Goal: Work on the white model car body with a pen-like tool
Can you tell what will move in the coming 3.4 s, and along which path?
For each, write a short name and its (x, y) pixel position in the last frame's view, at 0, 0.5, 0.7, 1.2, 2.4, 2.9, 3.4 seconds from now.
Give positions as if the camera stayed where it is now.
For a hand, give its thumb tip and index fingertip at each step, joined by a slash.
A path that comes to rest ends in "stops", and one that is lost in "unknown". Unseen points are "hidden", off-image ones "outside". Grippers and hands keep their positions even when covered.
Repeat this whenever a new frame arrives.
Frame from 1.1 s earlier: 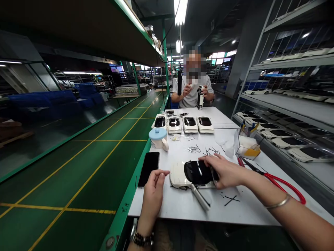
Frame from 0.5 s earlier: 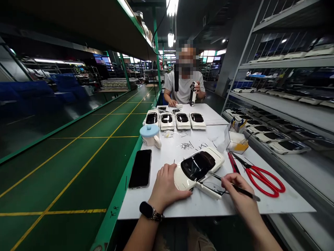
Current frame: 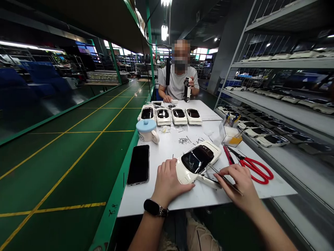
black pen-like tool: (226, 180) (218, 181) (215, 182) (221, 183) (221, 183) (220, 184) (229, 174)
right hand: (217, 176)/(221, 177) (212, 174)/(217, 181) (210, 174)/(215, 181) (213, 175)/(218, 182) (214, 179)/(217, 183) (215, 180)/(214, 182) (217, 165)/(224, 174)

